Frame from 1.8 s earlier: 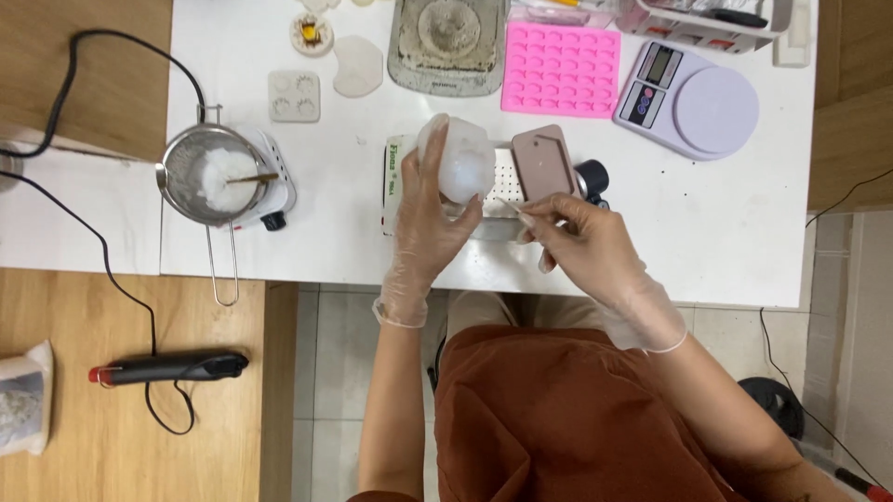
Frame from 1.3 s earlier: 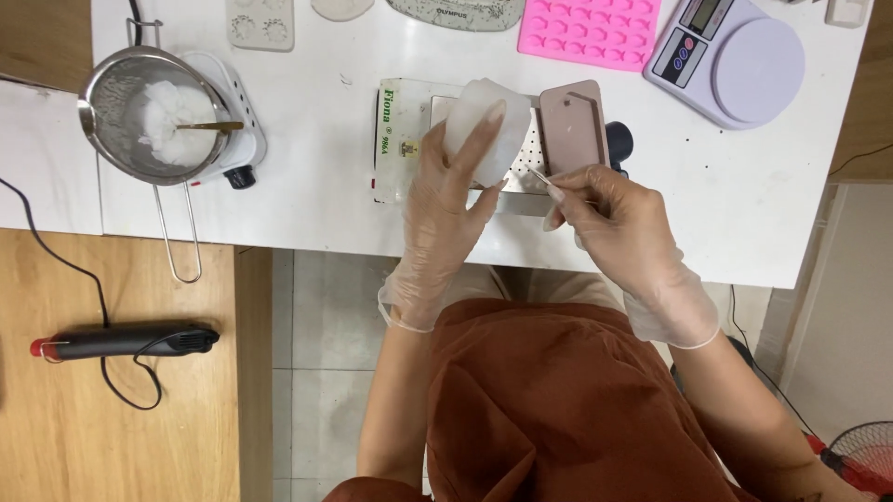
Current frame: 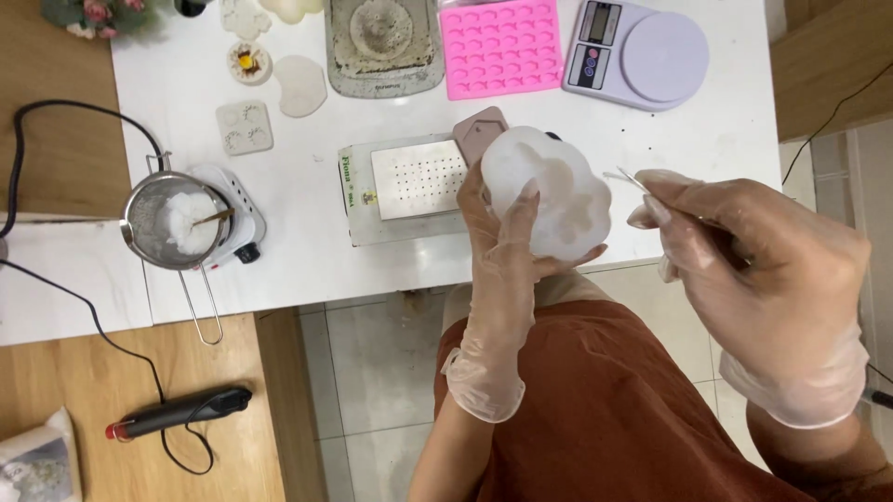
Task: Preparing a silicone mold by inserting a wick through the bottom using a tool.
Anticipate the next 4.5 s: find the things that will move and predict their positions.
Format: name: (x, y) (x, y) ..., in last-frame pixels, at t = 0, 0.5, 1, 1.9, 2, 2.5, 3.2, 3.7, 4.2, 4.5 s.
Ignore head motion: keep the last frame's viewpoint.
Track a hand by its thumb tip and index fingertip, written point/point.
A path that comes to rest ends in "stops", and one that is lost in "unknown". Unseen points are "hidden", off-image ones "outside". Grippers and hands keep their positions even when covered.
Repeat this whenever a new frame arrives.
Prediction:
translucent white silicone mold: (550, 192) (656, 249) (477, 172) (504, 281) stops
needle tool with yellow wooden handle: (691, 216) (710, 261) (700, 214) (654, 305) (659, 317) (664, 330) (652, 298) (648, 318) (632, 321) (635, 320)
white candle wick: (625, 179) (646, 219) (653, 172) (593, 259) (598, 271) (610, 289) (601, 287) (595, 298) (604, 310) (601, 278)
left hand: (532, 190)/(486, 156) (639, 227)/(590, 158) (450, 158)/(425, 141) (609, 278)/(608, 252) (614, 287)/(616, 266) (612, 290)/(622, 273) (617, 314)/(615, 289) (593, 306)/(594, 283) (541, 300)/(558, 290) (517, 279)/(562, 220)
right hand: (661, 207)/(662, 188) (691, 264)/(702, 233) (673, 212)/(666, 196) (618, 298)/(623, 282) (624, 312)/(629, 302) (640, 327)/(641, 320) (612, 294)/(620, 305) (607, 310)/(618, 310) (597, 327)/(601, 319) (643, 329)/(585, 324)

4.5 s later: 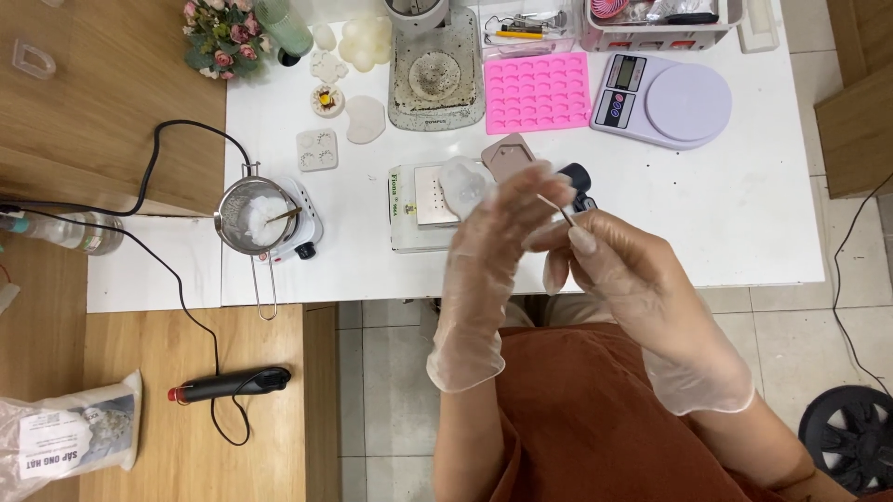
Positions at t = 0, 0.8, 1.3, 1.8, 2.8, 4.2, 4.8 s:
needle tool with yellow wooden handle: (579, 240) (599, 287) (587, 289) (576, 303) (587, 260) (536, 274) (527, 244)
white candle wick: (551, 205) (567, 227) (564, 234) (537, 245) (539, 228) (495, 219) (492, 201)
left hand: (482, 193)/(528, 170) (460, 206)/(565, 203) (544, 227)/(574, 219) (497, 213)/(502, 198) (540, 230)/(544, 219) (488, 213)/(494, 211) (482, 202)/(480, 190)
right hand: (581, 240)/(544, 250) (602, 250)/(566, 303) (587, 257)/(556, 278) (555, 270)/(518, 273) (573, 253)/(560, 233) (521, 224)/(505, 248) (504, 213)/(496, 222)

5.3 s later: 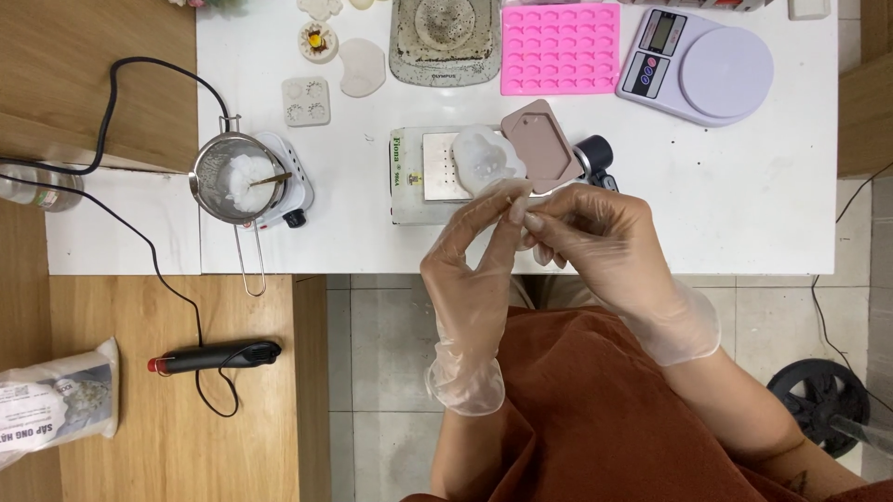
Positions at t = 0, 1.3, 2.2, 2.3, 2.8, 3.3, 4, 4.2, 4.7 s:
translucent white silicone mold: (487, 159) (487, 159) (485, 169) (505, 161) (541, 208) (470, 186) (473, 158) stops
needle tool with yellow wooden handle: (569, 227) (620, 202) (579, 232) (578, 246) (762, 445) (714, 325) (670, 224) (681, 201) (668, 182)
white candle wick: (527, 206) (576, 177) (538, 211) (532, 221) (635, 333) (673, 259) (649, 185) (650, 178) (647, 120)
left hand: (522, 208)/(516, 182) (469, 180)/(427, 138) (454, 167)/(438, 157) (463, 185)/(445, 165) (510, 267)/(466, 179) (449, 188)/(427, 169) (652, 213)/(634, 168) (643, 207)/(646, 163) (652, 173)/(663, 148)
right hand: (535, 223)/(526, 218) (589, 192)/(583, 183) (545, 224)/(547, 211) (545, 234)/(552, 218) (663, 361)/(671, 325) (722, 192)/(675, 192) (665, 159)/(647, 148) (666, 147)/(653, 135) (641, 136)/(645, 136)

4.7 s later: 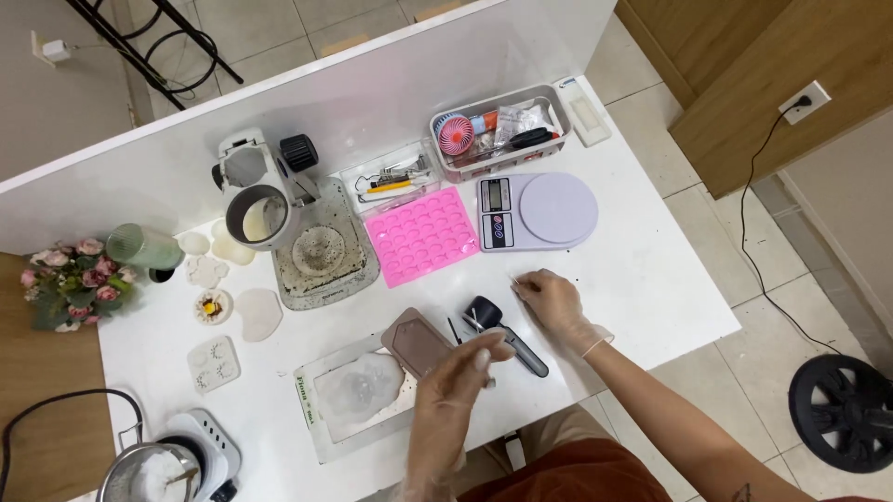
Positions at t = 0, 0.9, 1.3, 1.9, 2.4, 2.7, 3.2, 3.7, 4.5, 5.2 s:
needle tool with yellow wooden handle: (526, 361) (534, 313) stops
white candle wick: (476, 323) (417, 275) (429, 278) (437, 270) (485, 340) (496, 387) (497, 438) (488, 441) (494, 428) (514, 432)
black-handled scissors: (519, 142) (519, 142) (536, 158) (559, 138) (537, 399) (540, 442) (542, 492) (540, 491) outside outside
left hand: (498, 367)/(501, 337) (419, 299)/(439, 288) (422, 290)/(427, 274) (429, 288)/(427, 272) (466, 349)/(464, 350) (485, 392)/(479, 403) (482, 431)/(481, 460) (477, 428)/(473, 457) (495, 443)/(464, 416) (509, 452)/(509, 425)
right hand: (517, 288)/(521, 284) (539, 137)/(531, 138) (543, 155)/(533, 151) (587, 152)/(602, 140) (579, 450)/(538, 433) (572, 484)/(543, 476) outside outside outside outside

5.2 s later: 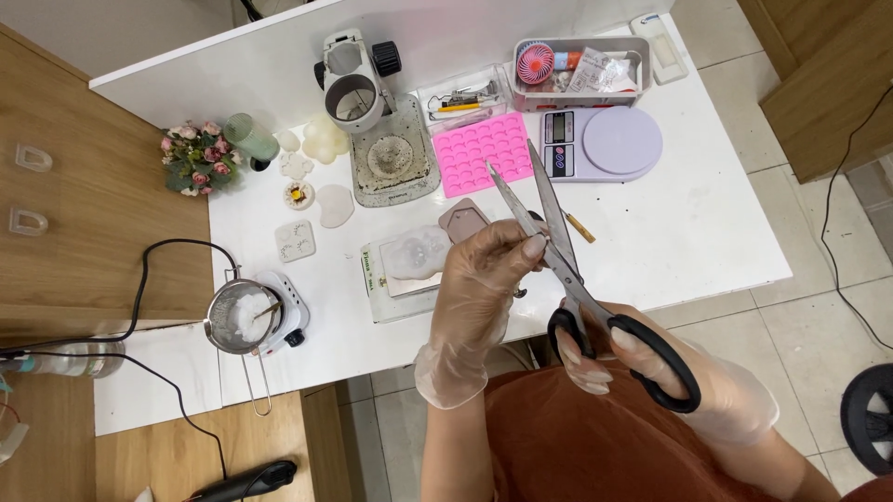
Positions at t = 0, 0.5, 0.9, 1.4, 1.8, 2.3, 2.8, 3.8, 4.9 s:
right hand: (621, 332)/(579, 366) (617, 325)/(574, 367) (606, 322)/(573, 361) (605, 322)/(581, 366) (611, 320)/(568, 362) (621, 316)/(574, 354) (608, 314)/(574, 359) (614, 306)/(547, 322) (617, 306)/(554, 334)

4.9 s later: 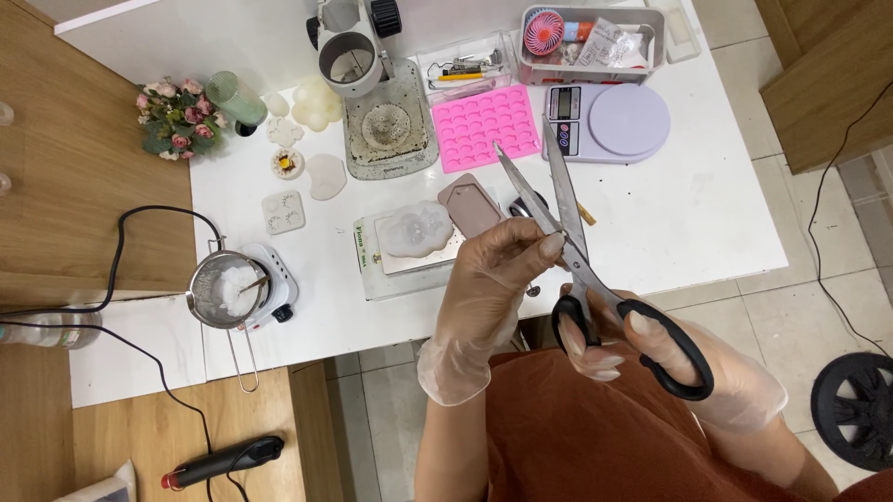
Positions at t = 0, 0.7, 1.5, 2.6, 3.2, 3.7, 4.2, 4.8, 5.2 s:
white candle wick: (564, 234) (533, 235) (545, 154) (541, 120) (540, 184) (535, 227) (529, 265) (513, 255) (525, 275)
black-handled scissors: (583, 273) (604, 250) (657, 132) (611, 46) stops
left hand: (555, 246)/(557, 243) (525, 240)/(542, 235) (540, 168)/(542, 156) (542, 131)/(532, 110) (533, 175)/(521, 150) (499, 223)/(514, 195) (509, 261)/(516, 247) (452, 270)/(505, 231) (511, 269)/(511, 261)
right hand: (646, 310)/(565, 329) (688, 294)/(583, 328) (625, 162)/(646, 171) (564, 74)/(541, 97) (553, 200)/(539, 223) (560, 239)/(553, 276) (546, 268)/(538, 300) (546, 267)/(544, 305) (541, 277)/(536, 307)

